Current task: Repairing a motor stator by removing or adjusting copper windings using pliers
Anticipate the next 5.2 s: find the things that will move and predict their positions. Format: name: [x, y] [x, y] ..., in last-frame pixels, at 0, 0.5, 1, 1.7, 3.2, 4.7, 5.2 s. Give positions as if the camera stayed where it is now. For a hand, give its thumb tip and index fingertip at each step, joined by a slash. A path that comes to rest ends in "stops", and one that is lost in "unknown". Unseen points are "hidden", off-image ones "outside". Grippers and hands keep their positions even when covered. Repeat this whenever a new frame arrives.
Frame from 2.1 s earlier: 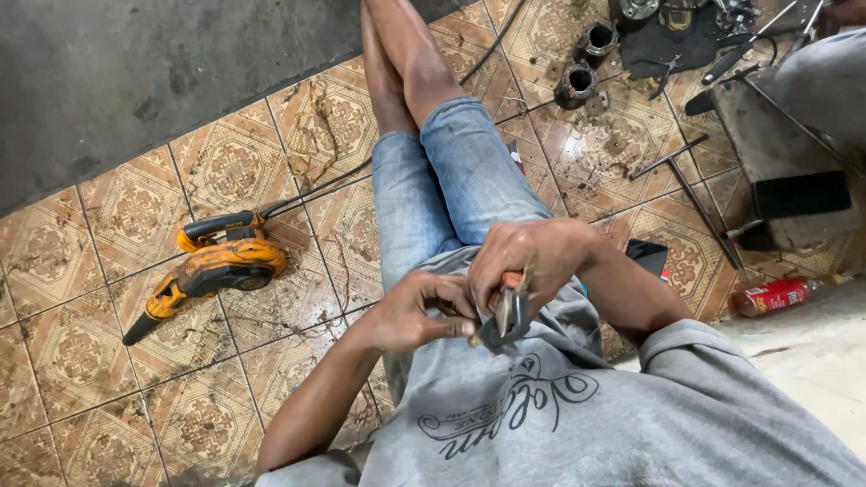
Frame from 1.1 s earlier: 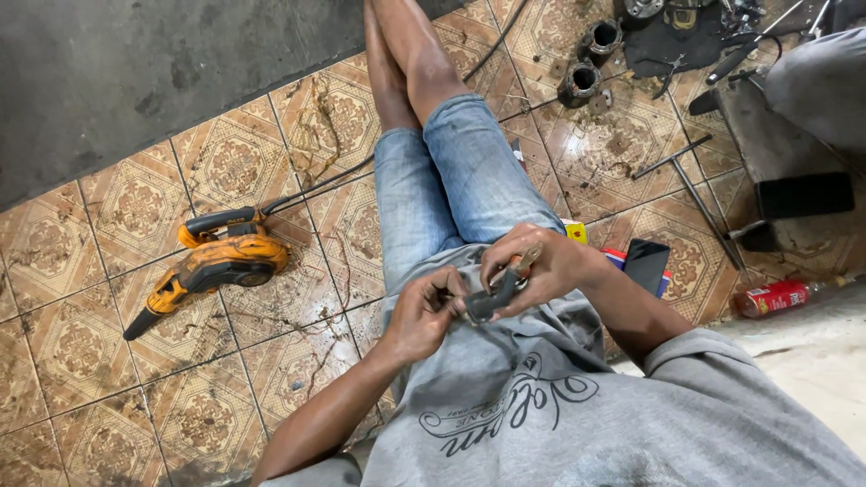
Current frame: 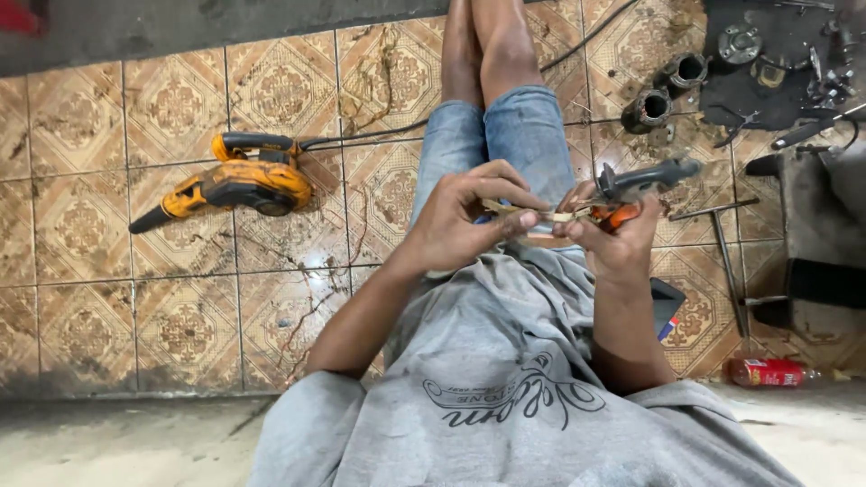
orange-handled needle-nose pliers: [617, 214] [609, 217] [627, 234] [584, 222] [602, 234] hidden hidden
taped copper winding lead with black rubber boot: [589, 207] [582, 208] [602, 216] [556, 215] [590, 212] [550, 259] [547, 315]
left hand: [538, 216]/[544, 206] [525, 191]/[527, 193] [512, 207]/[539, 204] [511, 186]/[518, 185] [545, 199]/[534, 217] [538, 252]/[522, 228] [501, 318]/[497, 317]
right hand: [558, 227]/[583, 200] [546, 209]/[576, 191] [566, 205]/[616, 199] [520, 207]/[552, 198] [551, 200]/[581, 201] [508, 263]/[527, 249] [535, 341]/[531, 315]

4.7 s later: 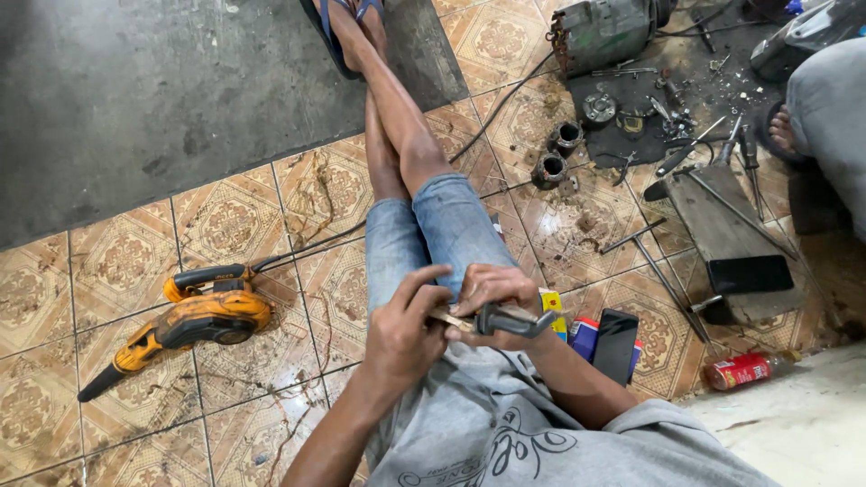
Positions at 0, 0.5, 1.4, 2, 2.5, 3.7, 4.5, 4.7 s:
taped copper winding lead with black rubber boot: [478, 322] [486, 374] [504, 374] [488, 376] [485, 388] [469, 346] [483, 325] [480, 337]
left hand: [469, 319]/[449, 301] [447, 387]/[445, 388] [460, 386]/[446, 382] [447, 385]/[436, 396] [453, 412]/[440, 418] [419, 325]/[431, 338] [449, 350]/[460, 332] [438, 350]/[447, 353]
right hand: [443, 335]/[455, 319] [481, 401]/[472, 377] [493, 401]/[486, 377] [479, 404]/[473, 378] [492, 406]/[471, 394] [450, 368]/[455, 342] [468, 350]/[470, 326] [469, 365]/[468, 337]

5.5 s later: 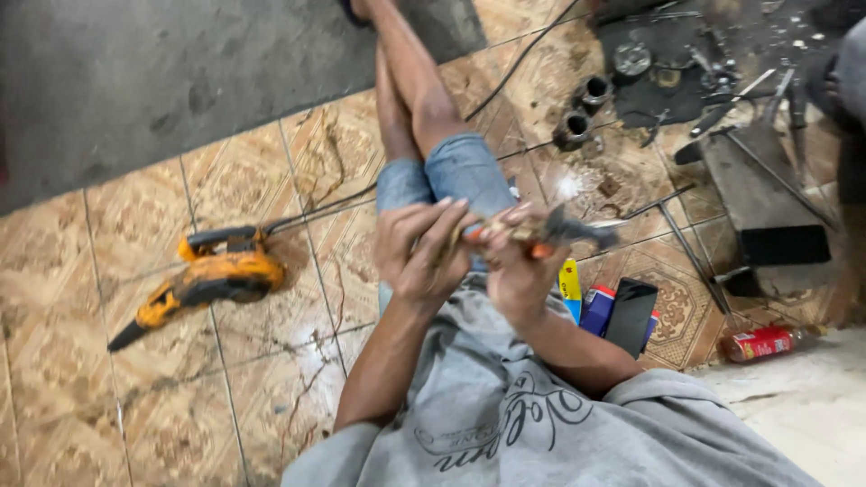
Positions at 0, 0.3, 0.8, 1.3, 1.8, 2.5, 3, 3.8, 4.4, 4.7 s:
orange-handled needle-nose pliers: [536, 245] [543, 233] [551, 243] [549, 250] [554, 256] [563, 255] [568, 258] hidden hidden hidden
taped copper winding lead with black rubber boot: [530, 233] [524, 223] [535, 233] [533, 234] [536, 245] [553, 239] [548, 258] [520, 316] [497, 342] [515, 327]
left hand: [471, 211]/[469, 205] [466, 214]/[459, 206] [462, 223]/[476, 217] [474, 235]/[476, 248] [471, 261]/[478, 236] [491, 250]/[501, 244] [495, 249]/[487, 236] [463, 350]/[460, 336] [452, 334]/[444, 337] [449, 323]/[448, 334]
right hand: [490, 224]/[514, 222] [493, 226]/[511, 212] [503, 225]/[521, 217] [504, 232]/[519, 227] [507, 241]/[518, 231] [523, 231]/[536, 225] [518, 261]/[525, 248] [500, 345]/[493, 322] [510, 348]/[488, 333] [498, 347]/[497, 326]

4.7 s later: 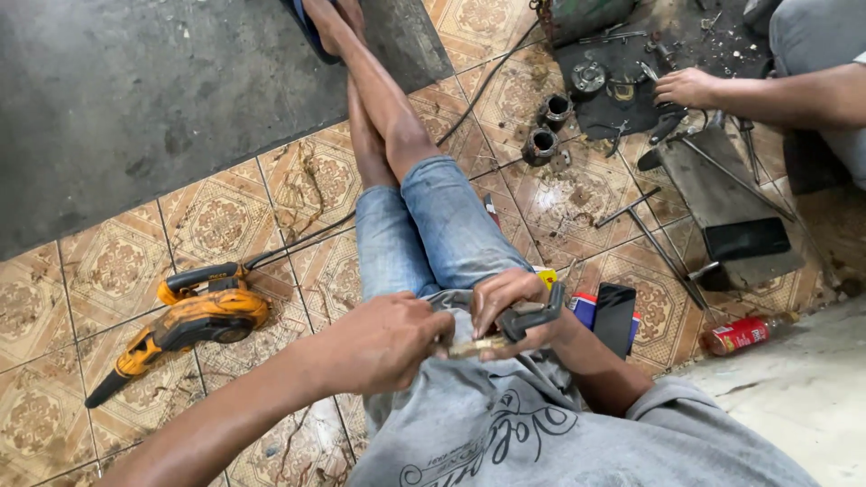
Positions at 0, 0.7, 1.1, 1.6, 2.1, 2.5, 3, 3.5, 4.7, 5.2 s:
orange-handled needle-nose pliers: hidden [536, 281] [530, 264] [556, 275] [553, 338] [544, 291] [518, 273] [522, 274] [522, 259] [520, 260]
taped copper winding lead with black rubber boot: [495, 338] [529, 299] [526, 285] [541, 305] [519, 368] [517, 280] [493, 263] [492, 267] [495, 244] [498, 245]
left hand: [432, 340]/[431, 351] [431, 291]/[440, 308] [455, 298]/[451, 320] [472, 299]/[479, 300] [414, 296]/[435, 296] [437, 289]/[463, 273] [426, 291]/[443, 275] [435, 262]/[431, 245] [423, 268]/[432, 260] [415, 265]/[421, 251]
right hand: [481, 359]/[477, 339] [499, 319]/[496, 294] [508, 292]/[507, 295] [542, 310]/[521, 296] [520, 334]/[511, 321] [481, 271]/[513, 257] [461, 251]/[485, 251] [471, 253]/[493, 245] [478, 245]/[498, 240] [478, 245]/[497, 243]

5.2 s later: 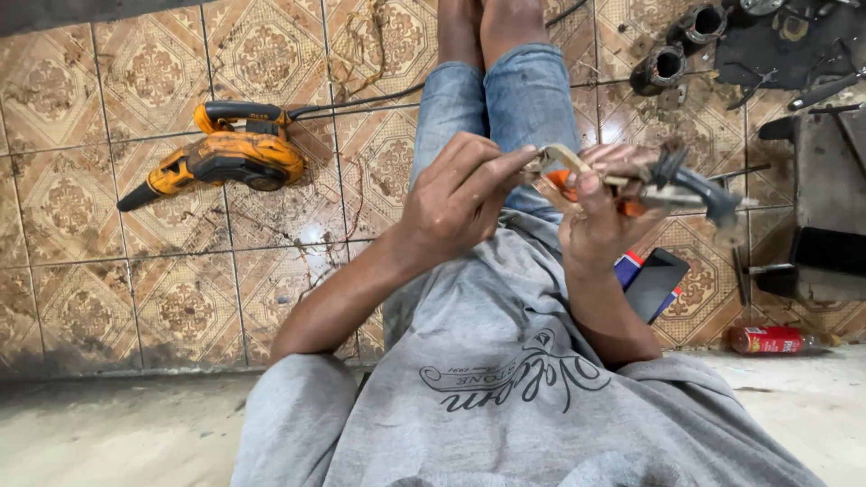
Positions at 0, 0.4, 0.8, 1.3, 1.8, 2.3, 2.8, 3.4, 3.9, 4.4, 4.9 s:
orange-handled needle-nose pliers: [632, 203] [630, 232] [627, 238] [657, 222] [671, 202] [641, 236] [577, 234] [591, 203] [596, 212] [590, 236] [605, 252]
taped copper winding lead with black rubber boot: [622, 177] [622, 206] [624, 213] [648, 207] [658, 225] [621, 265] [562, 244] [570, 214] [576, 215] [571, 240] [588, 255]
left hand: [517, 170]/[532, 155] [543, 194]/[556, 199] [564, 210]/[563, 211] [561, 192]/[563, 206] [595, 271]/[608, 211] [563, 284]/[564, 254] [485, 285]/[523, 243] [501, 238]/[480, 242] [505, 228]/[493, 223] [466, 256]/[453, 267] [478, 258]/[476, 265]
right hand: [587, 169]/[609, 172] [589, 182]/[624, 191] [597, 188]/[631, 202] [626, 191]/[642, 187] [639, 247]/[626, 222] [625, 259]/[591, 257] [544, 270]/[540, 243] [571, 224]/[556, 214] [551, 241]/[548, 222] [533, 267]/[533, 240] [564, 282]/[551, 260]

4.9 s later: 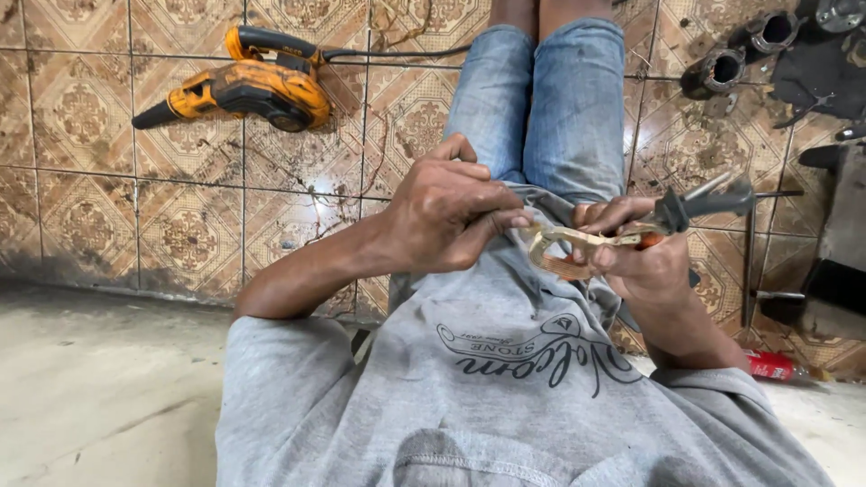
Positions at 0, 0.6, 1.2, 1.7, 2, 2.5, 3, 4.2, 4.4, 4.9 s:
orange-handled needle-nose pliers: [651, 234] [579, 220] [521, 209] [490, 217] [501, 202] [541, 196] [532, 208] [558, 160] [559, 155] [563, 149]
taped copper winding lead with black rubber boot: [632, 234] [542, 142] [422, 112] [389, 101] [369, 115] [402, 111] [427, 120] [461, 115] [467, 112] [468, 112]
left hand: [525, 214]/[521, 221] [559, 182]/[534, 79] [376, 104]/[421, 75] [318, 93]/[386, 71] [305, 118]/[363, 99] [335, 101]/[404, 99] [371, 109]/[440, 106] [417, 76]/[449, 85] [423, 74]/[457, 80] [437, 85]/[463, 88]
right hand: [601, 258]/[590, 235] [523, 149]/[536, 117] [507, 209]/[497, 174] [475, 224]/[492, 205] [520, 203]/[498, 194] [563, 210]/[533, 174] [548, 218]/[523, 224] [560, 180]/[558, 164] [554, 175]/[562, 156] [550, 164]/[573, 164]

